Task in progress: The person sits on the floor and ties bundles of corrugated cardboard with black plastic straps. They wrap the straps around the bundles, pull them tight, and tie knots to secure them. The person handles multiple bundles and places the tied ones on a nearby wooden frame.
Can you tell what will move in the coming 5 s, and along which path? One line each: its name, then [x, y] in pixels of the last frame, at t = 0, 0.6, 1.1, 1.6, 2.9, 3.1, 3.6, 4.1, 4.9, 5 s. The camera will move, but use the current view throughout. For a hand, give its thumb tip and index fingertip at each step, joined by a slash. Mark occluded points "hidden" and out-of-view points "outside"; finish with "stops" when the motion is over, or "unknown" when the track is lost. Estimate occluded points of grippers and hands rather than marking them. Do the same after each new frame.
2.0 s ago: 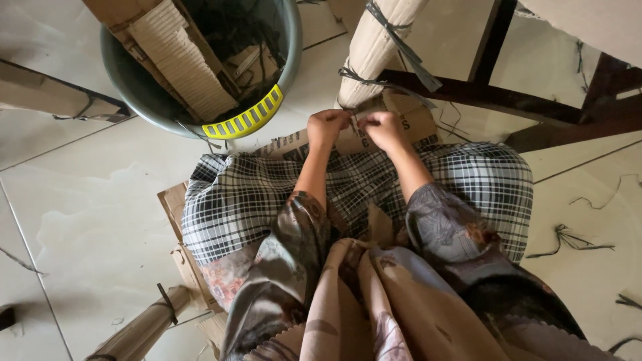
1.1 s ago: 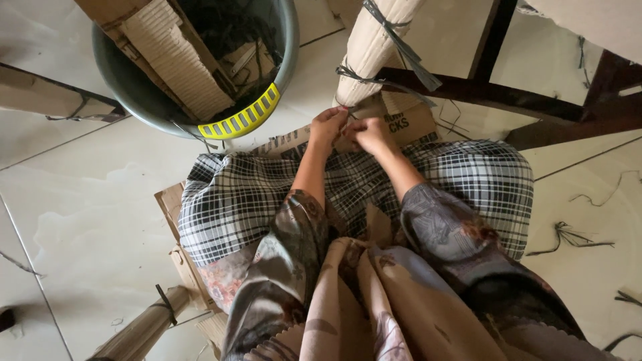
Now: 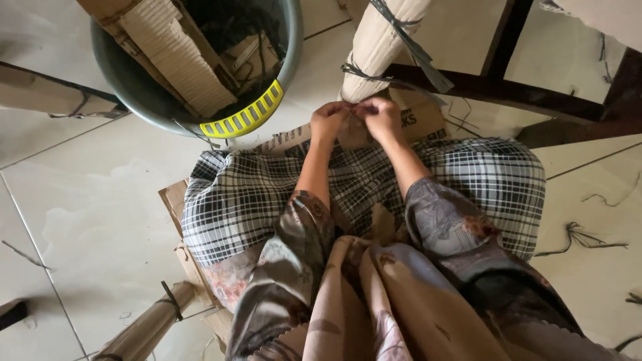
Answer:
left hand: [349, 110]/[346, 106] [347, 104]/[344, 104] [347, 103]/[342, 106] [347, 107]/[344, 107] [341, 104]/[342, 103] [344, 102]/[348, 100] [336, 102]/[339, 101] [340, 109]/[334, 113] [367, 144]/[358, 137] [365, 145]/[356, 137]
right hand: [356, 112]/[357, 108] [360, 110]/[363, 104] [350, 118]/[358, 110] [346, 111]/[351, 108] [353, 107]/[351, 101] [354, 108]/[354, 103] [366, 112]/[363, 107] [372, 146]/[374, 145] [386, 132]/[390, 109] [384, 132]/[392, 105]

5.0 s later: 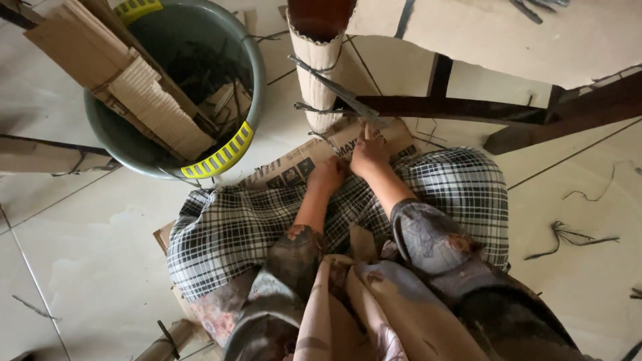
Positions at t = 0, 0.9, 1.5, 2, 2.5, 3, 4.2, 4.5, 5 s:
long plain cardboard strip: [369, 130] [399, 163] [477, 161] [495, 152] [535, 142] [601, 135] [594, 107] [614, 110] [608, 116]
left hand: [345, 171]/[338, 164] [353, 181]/[331, 151] [402, 175]/[419, 129] [411, 158]/[440, 125] [428, 155]/[425, 120] [476, 140]/[482, 129] [512, 158]/[508, 133] [499, 154]/[497, 152] [501, 155]/[494, 149]
right hand: [359, 159]/[363, 133] [450, 182]/[434, 180] [601, 178]/[615, 170] [614, 161]/[625, 155] outside [582, 152]/outside [583, 127]/outside [567, 141]/outside [539, 147]/outside

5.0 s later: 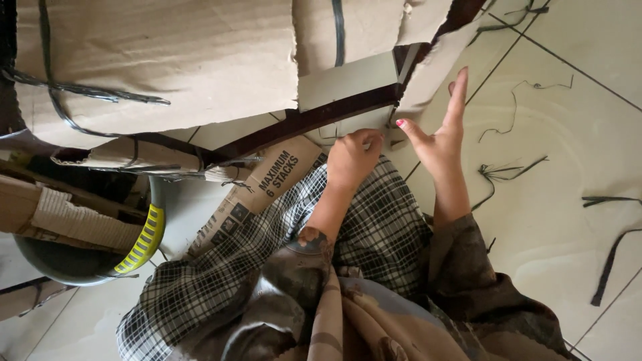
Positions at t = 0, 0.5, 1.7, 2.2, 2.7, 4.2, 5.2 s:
green plastic basin with yellow handles: [88, 211] [88, 211] [88, 211] [119, 193] [122, 197] stops
long plain cardboard strip: [431, 72] [453, 65] stops
wide creased cardboard strip: [18, 204] [18, 204] [18, 204] [18, 204] [18, 204] [95, 189] [45, 213]
narrow brown printed cardboard strip: [51, 190] [51, 190] [51, 190] [51, 190] [51, 190] hidden [89, 190]
short corrugated cardboard piece: [85, 223] [85, 223] [85, 223] [86, 228] [96, 230] [143, 152] [154, 153]
left hand: [377, 138]/[375, 133] [375, 138]/[374, 135] [165, 213]/[157, 199] [130, 218]/[109, 206] [85, 273]/[62, 233] [155, 199]/[134, 191] [95, 208]/[87, 201]
right hand: [400, 119]/[469, 73] [395, 122]/[461, 77] [180, 235]/[165, 224] [217, 210]/[201, 206] [119, 224]/[103, 205] [122, 220]/[123, 217] [132, 198]/[143, 199]

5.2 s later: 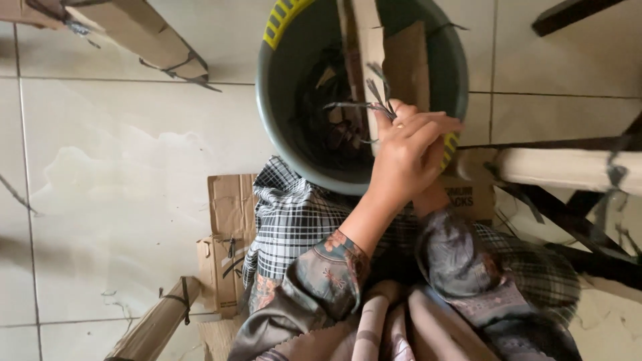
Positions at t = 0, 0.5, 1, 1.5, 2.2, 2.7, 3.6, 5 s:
wide creased cardboard strip: [367, 65] [546, 171] outside outside [592, 341] [594, 279] outside [621, 258]
bunch of black plastic straps: [375, 102] [453, 160] [591, 322] outside [469, 254] [515, 262] hidden [571, 291]
left hand: [439, 133]/[458, 130] [502, 264]/[517, 275] [492, 309]/[510, 324] [533, 315]/[537, 279] [514, 273]/[529, 254] [500, 228]/[514, 218] [538, 245]/[551, 242] [514, 226]/[559, 198]
right hand: [385, 113]/[386, 121] [459, 153]/[458, 170] [569, 301]/[573, 316] outside/[593, 359] [466, 247]/[460, 246] [506, 263]/[499, 259] [576, 281]/[598, 267] [567, 234]/[569, 240]

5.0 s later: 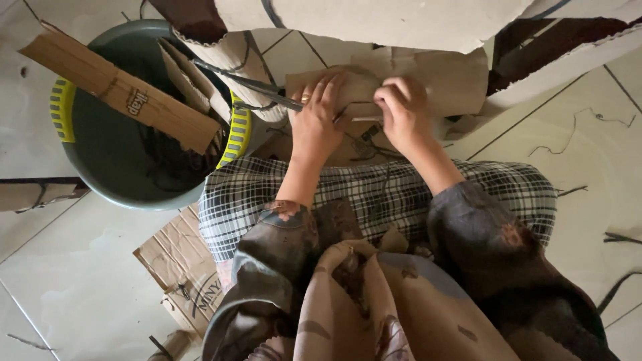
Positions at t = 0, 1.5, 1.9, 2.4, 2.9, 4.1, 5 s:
single black plastic strap: hidden hidden hidden hidden [338, 124] [364, 91] [374, 93]
left hand: [348, 120]/[341, 74] [338, 112]/[334, 75] [342, 114]/[332, 81] [344, 114]/[334, 83] [326, 134]/[336, 126] [362, 117]/[360, 117] [371, 90]/[372, 88]
right hand: [376, 96]/[378, 100] [346, 77]/[339, 70] [357, 71]/[354, 57] [351, 123]/[349, 75] [349, 110]/[361, 91] [365, 107]/[367, 85] [365, 101]/[377, 92]

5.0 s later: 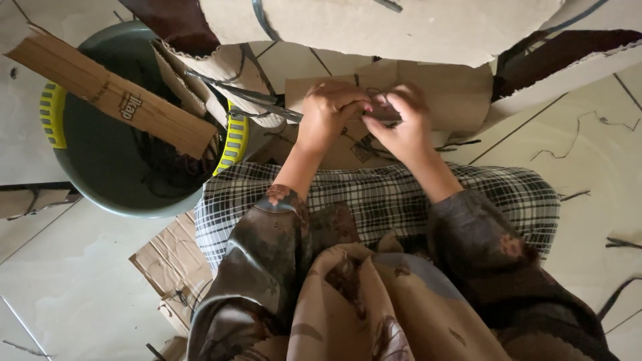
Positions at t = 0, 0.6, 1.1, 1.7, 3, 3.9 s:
single black plastic strap: [375, 102] [370, 100] [372, 103] [366, 103] [362, 109] [377, 103]
left hand: [373, 99]/[373, 98] [367, 103]/[360, 86] [368, 110]/[357, 86] [361, 100]/[355, 85] [350, 77]/[356, 84] [378, 108]/[377, 100]
right hand: [366, 111]/[379, 102] [371, 113]/[373, 123] [373, 100]/[378, 104] [370, 102]/[369, 106] [365, 141]/[363, 145] [388, 95]/[383, 100]

